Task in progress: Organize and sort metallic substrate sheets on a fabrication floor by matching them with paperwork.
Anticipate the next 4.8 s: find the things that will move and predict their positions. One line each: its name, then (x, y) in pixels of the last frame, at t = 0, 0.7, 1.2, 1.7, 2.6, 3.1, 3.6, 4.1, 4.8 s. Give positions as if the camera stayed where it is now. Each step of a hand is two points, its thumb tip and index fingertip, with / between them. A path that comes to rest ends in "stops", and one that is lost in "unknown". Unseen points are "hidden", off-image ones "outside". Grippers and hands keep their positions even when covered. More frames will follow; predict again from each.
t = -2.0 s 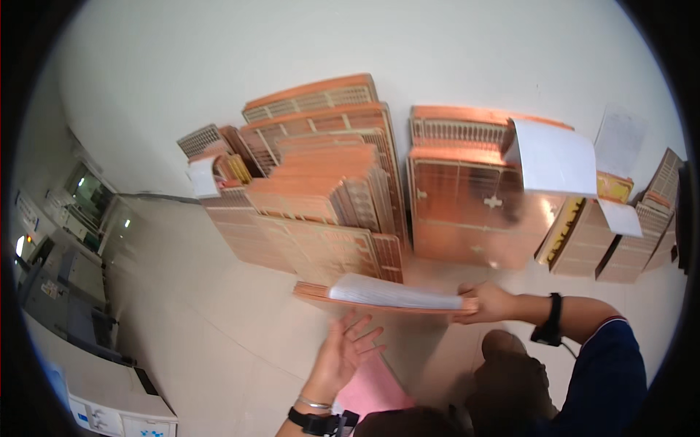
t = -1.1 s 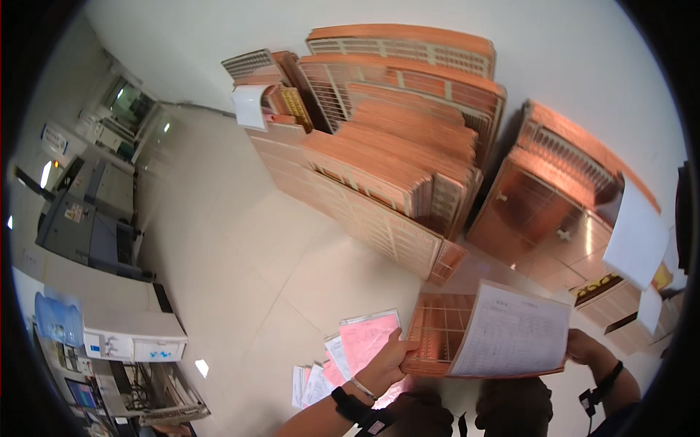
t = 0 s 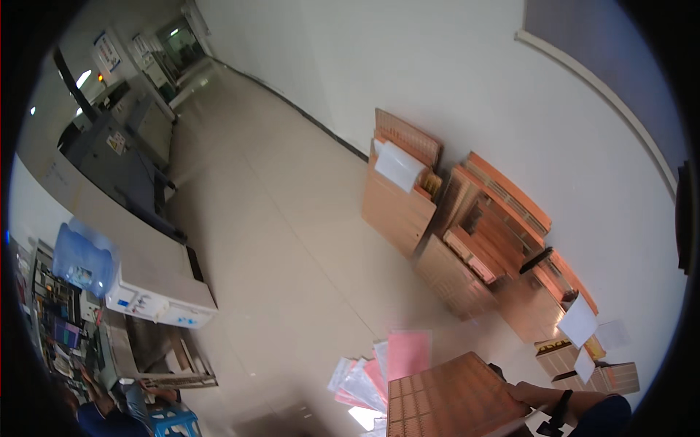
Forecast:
small copper sheet bundle with white form: (454, 402) (354, 258) (312, 202) (319, 158) (358, 128) stops
left hand: outside/(405, 436) (301, 296)/(312, 300) (265, 212)/(271, 221) (283, 167)/(284, 175) (338, 133)/(345, 138) (345, 131)/(349, 139) (291, 166)/(291, 172) (324, 166)/(328, 171) (395, 140)/(402, 137)
right hand: (510, 377)/(512, 388) (408, 260)/(422, 281) (363, 215)/(367, 234) (353, 176)/(352, 195) (359, 161)/(356, 166) (324, 212)/(326, 218) (275, 226)/(276, 230) (231, 323)/(234, 324) (267, 305)/(272, 307)

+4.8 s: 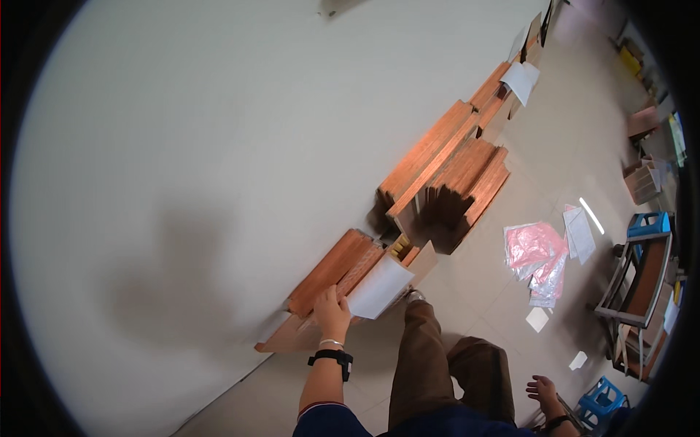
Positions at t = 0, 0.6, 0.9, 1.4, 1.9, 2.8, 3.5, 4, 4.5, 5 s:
mixed copper sheet stack with draped white paper: (377, 282) (402, 296) (412, 297) stops
thick bundle of copper sheets: (331, 271) (331, 271) (331, 271) (338, 265) (371, 285) (384, 305) stops
large grid-patterned copper panel: hidden hidden hidden hidden (348, 264) (355, 260) (375, 251) (483, 181) (545, 248) (547, 262)
left hand: (343, 297)/(335, 286) (371, 329)/(369, 322) (380, 328)/(378, 327) (338, 278)/(319, 261) (362, 302)/(345, 289) (333, 293)/(317, 274) (311, 280)/(309, 281) (297, 84)/(307, 109) (420, 160)/(427, 179) (453, 168)/(457, 180)
right hand: (538, 381)/(534, 377) (517, 373)/(511, 370) (521, 379)/(516, 376) (530, 377)/(524, 376) (524, 366)/(518, 363) (526, 374)/(520, 372) (512, 380)/(506, 376) (528, 321)/(522, 313) (580, 329)/(571, 314) (577, 339)/(572, 326)

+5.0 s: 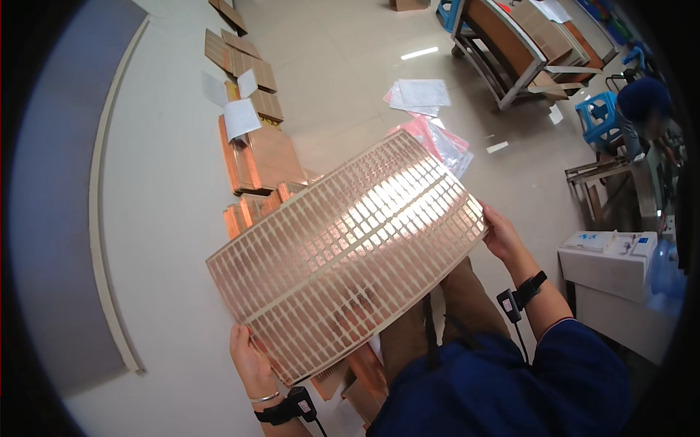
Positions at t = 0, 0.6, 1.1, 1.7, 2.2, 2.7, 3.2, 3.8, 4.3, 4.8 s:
large grid-patterned copper panel: (355, 257) (361, 262) (365, 252) (368, 253) (367, 253) (366, 253) (219, 365) (273, 383) (315, 353) (322, 341)
left hand: (240, 323)/(249, 322) (258, 313)/(261, 302) (261, 312)/(263, 299) (258, 313)/(259, 301) (256, 316)/(256, 305) (257, 317)/(258, 308) outside (240, 425)/(240, 420) (314, 398)/(311, 394) (321, 384)/(318, 381)
right hand: (486, 206)/(471, 202) (493, 214)/(480, 210) (501, 218)/(489, 215) (499, 220)/(490, 218) (496, 221)/(488, 218) (497, 220)/(488, 218) (448, 250)/(441, 246) (482, 257)/(477, 256) (481, 256)/(475, 255) (491, 278)/(488, 276)

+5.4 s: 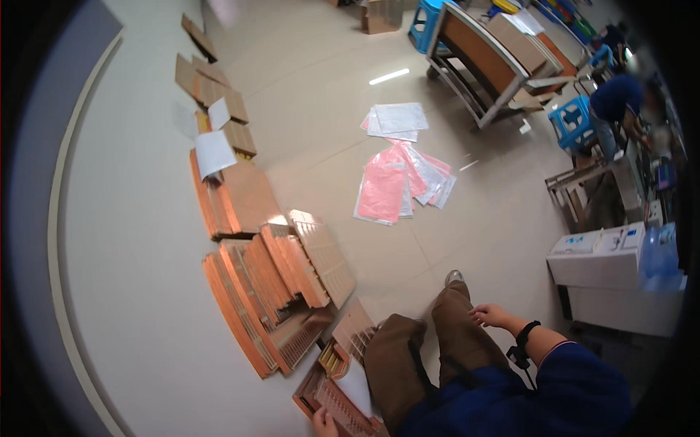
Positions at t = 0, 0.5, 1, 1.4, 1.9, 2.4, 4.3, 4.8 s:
bunch of white and pink sleeved forms: (435, 184) (435, 184) (435, 184) (435, 184) (431, 184) (421, 220) (412, 227) (411, 225)
left hand: (328, 414)/(324, 408) (362, 392)/(361, 385) (459, 386)/(464, 385) (466, 272)/(466, 268) (437, 268)/(436, 266) (435, 261)/(434, 259) (428, 228)/(424, 228) (424, 242)/(420, 244)
right hand: (476, 314)/(470, 315) (501, 301)/(494, 301) (592, 147)/(592, 146) (465, 194)/(460, 187) (432, 172)/(436, 156) (439, 232)/(443, 238) (431, 225)/(426, 224) (427, 221)/(426, 220)

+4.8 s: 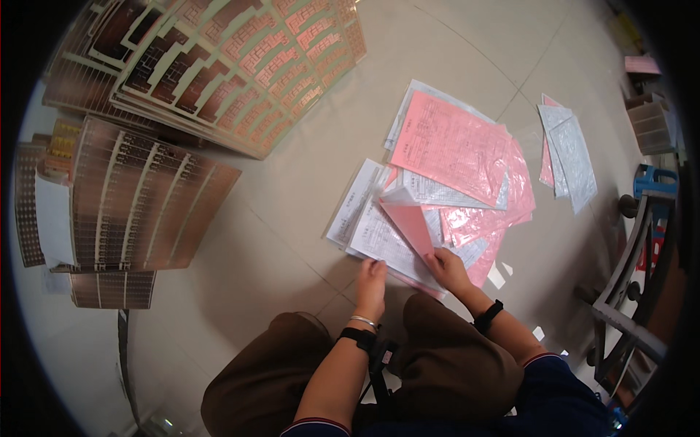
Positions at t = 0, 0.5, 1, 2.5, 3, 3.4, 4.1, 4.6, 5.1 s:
bunch of white and pink sleeved forms: (411, 229) (406, 226) (406, 223) (415, 214) (414, 217) (400, 221) (418, 213) (399, 217) (404, 218)
left hand: (384, 264)/(380, 257) (366, 256)/(355, 241) (409, 252)/(416, 250) (364, 254)/(346, 240) (392, 256)/(385, 249) (409, 253)/(390, 233) (374, 261)/(368, 255) (413, 260)/(408, 246) (404, 261)/(397, 246)
right hand: (427, 258)/(428, 255) (431, 265)/(427, 254) (424, 270)/(427, 255) (438, 262)/(437, 251) (441, 264)/(438, 250) (422, 274)/(425, 252) (443, 254)/(442, 253) (424, 271)/(423, 255) (432, 262)/(431, 260)

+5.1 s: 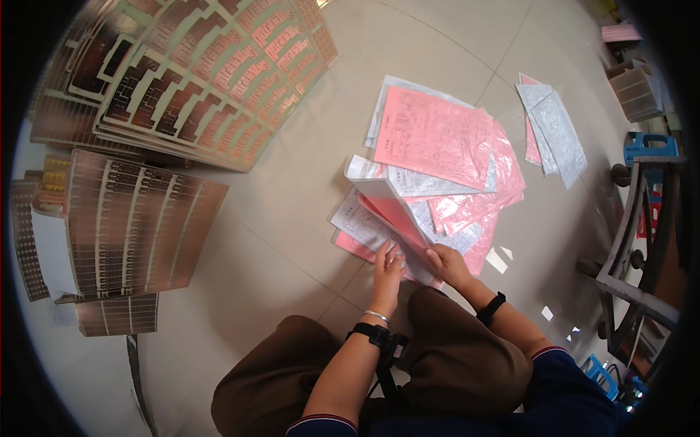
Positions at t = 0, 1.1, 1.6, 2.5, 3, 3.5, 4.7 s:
mixed copper sheet stack with draped white paper: (129, 227) (129, 227) (129, 227) (129, 227) (129, 227) (143, 206) (156, 186)
pink form in plastic sleeve: (354, 247) (354, 247) (378, 237) (291, 308) (260, 68) hidden hidden
left hand: (398, 256)/(390, 242) (391, 256)/(385, 247) (369, 255)/(363, 253) (189, 339)/(193, 304) unknown
right hand: (426, 255)/(425, 252) (425, 260)/(424, 246) (428, 258)/(424, 250) (406, 312)/(357, 198) (407, 17)/(409, 22) unknown

